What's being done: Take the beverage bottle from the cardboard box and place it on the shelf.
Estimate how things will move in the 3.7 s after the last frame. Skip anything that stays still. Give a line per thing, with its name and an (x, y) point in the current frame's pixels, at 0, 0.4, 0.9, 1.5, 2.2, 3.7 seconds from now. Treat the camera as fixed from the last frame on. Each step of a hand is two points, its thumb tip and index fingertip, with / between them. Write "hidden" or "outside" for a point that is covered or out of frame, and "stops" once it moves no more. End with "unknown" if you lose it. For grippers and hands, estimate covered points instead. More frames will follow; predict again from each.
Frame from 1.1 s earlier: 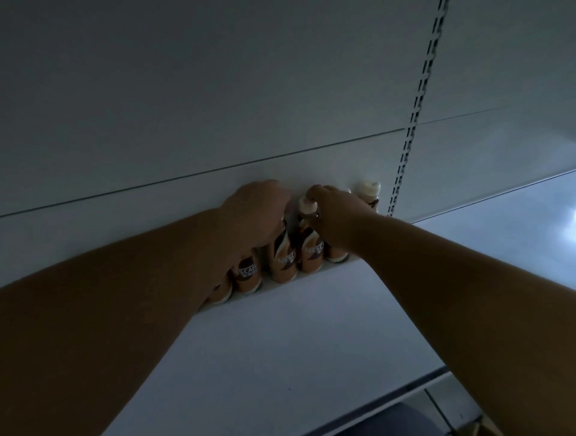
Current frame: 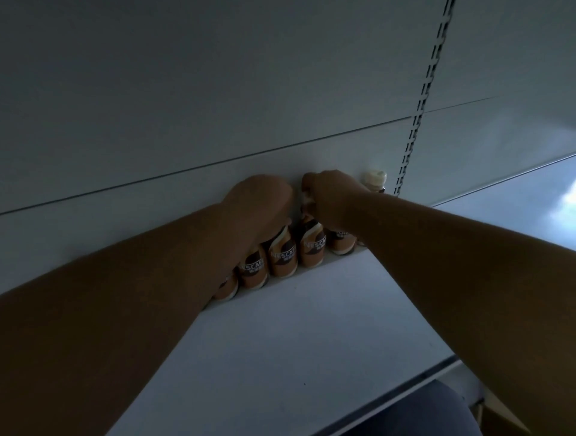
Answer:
brown Nescafe coffee bottle: (341, 237) (341, 237) (344, 222) (344, 226) (341, 231) (340, 231)
brown Nescafe coffee bottle: (374, 189) (374, 189) (374, 189) (428, 194) (415, 203) (401, 203)
left hand: (292, 212)/(284, 199) (291, 211)/(282, 196) (303, 193)/(298, 182) (355, 189)/(349, 186) (356, 194)/(346, 189) (350, 185)/(348, 179)
right hand: (307, 204)/(305, 191) (300, 202)/(303, 191) (355, 182)/(349, 174) (372, 181)/(378, 174) (372, 186)/(367, 176) (362, 183)/(365, 165)

